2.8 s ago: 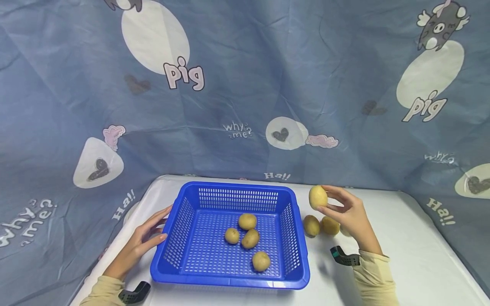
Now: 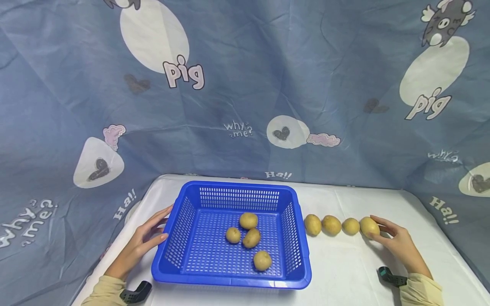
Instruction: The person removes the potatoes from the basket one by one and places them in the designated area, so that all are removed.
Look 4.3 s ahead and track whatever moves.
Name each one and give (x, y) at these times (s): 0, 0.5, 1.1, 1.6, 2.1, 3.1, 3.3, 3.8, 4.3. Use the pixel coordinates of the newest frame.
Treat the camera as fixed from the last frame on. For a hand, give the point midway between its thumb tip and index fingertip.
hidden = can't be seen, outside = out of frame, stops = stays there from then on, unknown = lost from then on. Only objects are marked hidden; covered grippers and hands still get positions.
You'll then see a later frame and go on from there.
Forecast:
right hand: (364, 225) (364, 224) (364, 226) (364, 226) (366, 226) (368, 218) (360, 215) (337, 208) (315, 203)

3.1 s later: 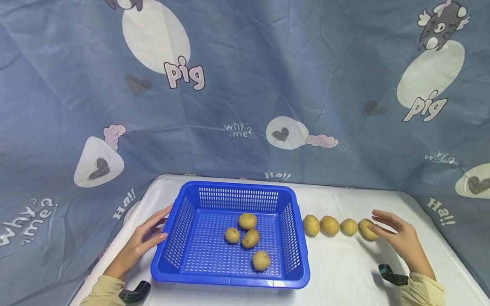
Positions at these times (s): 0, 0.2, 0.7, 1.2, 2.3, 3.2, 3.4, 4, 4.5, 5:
right hand: (366, 218) (358, 216) (335, 209) (314, 204) (269, 200) (242, 212) (241, 214) (237, 220) stops

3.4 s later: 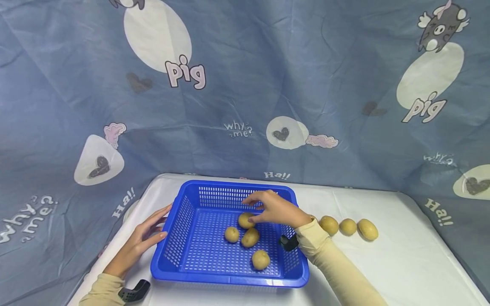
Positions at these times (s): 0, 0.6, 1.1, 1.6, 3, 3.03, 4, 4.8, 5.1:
medium yellow potato: (247, 220) (247, 220) (246, 220) (247, 220) (243, 211) (243, 210) (249, 201) (266, 198) (274, 200)
right hand: (240, 213) (237, 220) (238, 221) (238, 222) (236, 213) (236, 213) (242, 201) (261, 199) (269, 201)

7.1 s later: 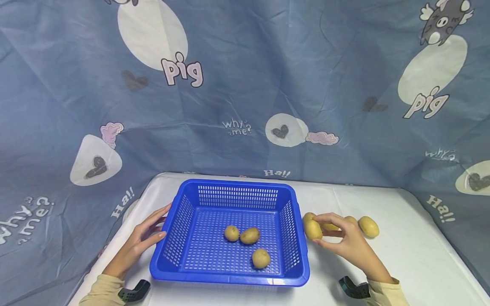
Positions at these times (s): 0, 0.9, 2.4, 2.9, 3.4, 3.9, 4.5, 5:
medium yellow potato: (313, 231) (317, 246) stops
right hand: (309, 231) (310, 246) (309, 248) (309, 248) (312, 248) (312, 248) (316, 243) (314, 233)

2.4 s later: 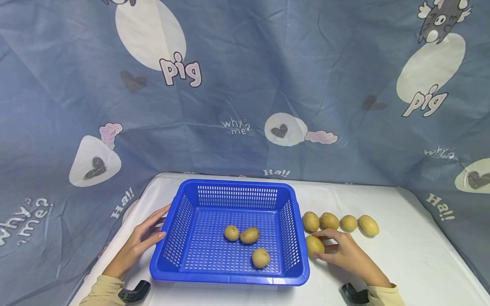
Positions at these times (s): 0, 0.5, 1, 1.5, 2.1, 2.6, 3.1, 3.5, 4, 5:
right hand: (309, 247) (309, 248) (312, 247) (312, 247) (316, 242) (314, 233) (301, 222) (286, 215) (270, 214) (241, 220)

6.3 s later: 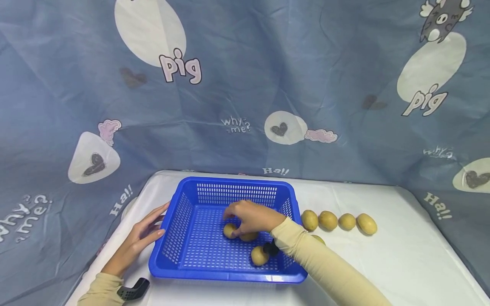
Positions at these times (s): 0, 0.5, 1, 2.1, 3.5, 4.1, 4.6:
small round yellow potato: (230, 231) (230, 230) (230, 230) (230, 228) (246, 208) (266, 207) (283, 206)
right hand: (222, 228) (223, 232) (223, 232) (223, 230) (241, 210) (261, 209) (277, 208)

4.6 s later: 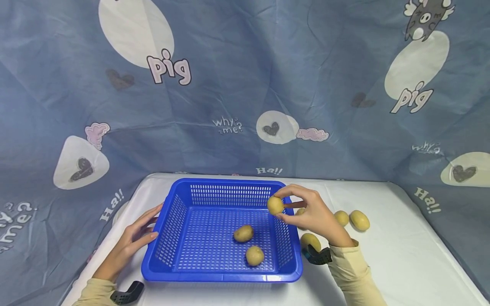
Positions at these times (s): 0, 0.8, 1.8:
small round yellow potato: (276, 206) (301, 211) (324, 230)
right hand: (270, 208) (297, 213) (320, 231)

